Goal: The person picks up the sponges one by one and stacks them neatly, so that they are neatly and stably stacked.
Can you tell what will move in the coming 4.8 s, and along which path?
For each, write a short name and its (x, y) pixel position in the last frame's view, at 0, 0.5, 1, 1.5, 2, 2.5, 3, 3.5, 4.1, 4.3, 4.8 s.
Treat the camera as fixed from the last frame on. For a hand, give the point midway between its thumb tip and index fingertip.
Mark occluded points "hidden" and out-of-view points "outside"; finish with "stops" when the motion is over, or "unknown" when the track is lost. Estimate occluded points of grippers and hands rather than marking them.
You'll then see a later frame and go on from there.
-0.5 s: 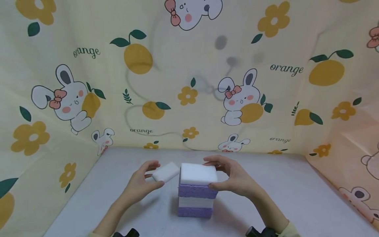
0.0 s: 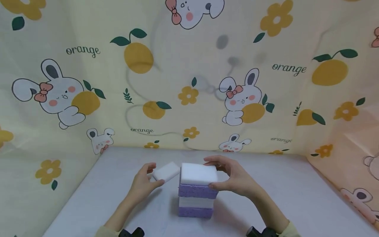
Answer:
white rectangular sponge: (166, 172) (166, 172) (167, 176) (167, 177) (167, 167) (168, 146) (179, 148) (192, 158) (199, 166) stops
left hand: (164, 171) (164, 175) (163, 177) (163, 178) (163, 169) (163, 152) (171, 152) (183, 159) (190, 165) stops

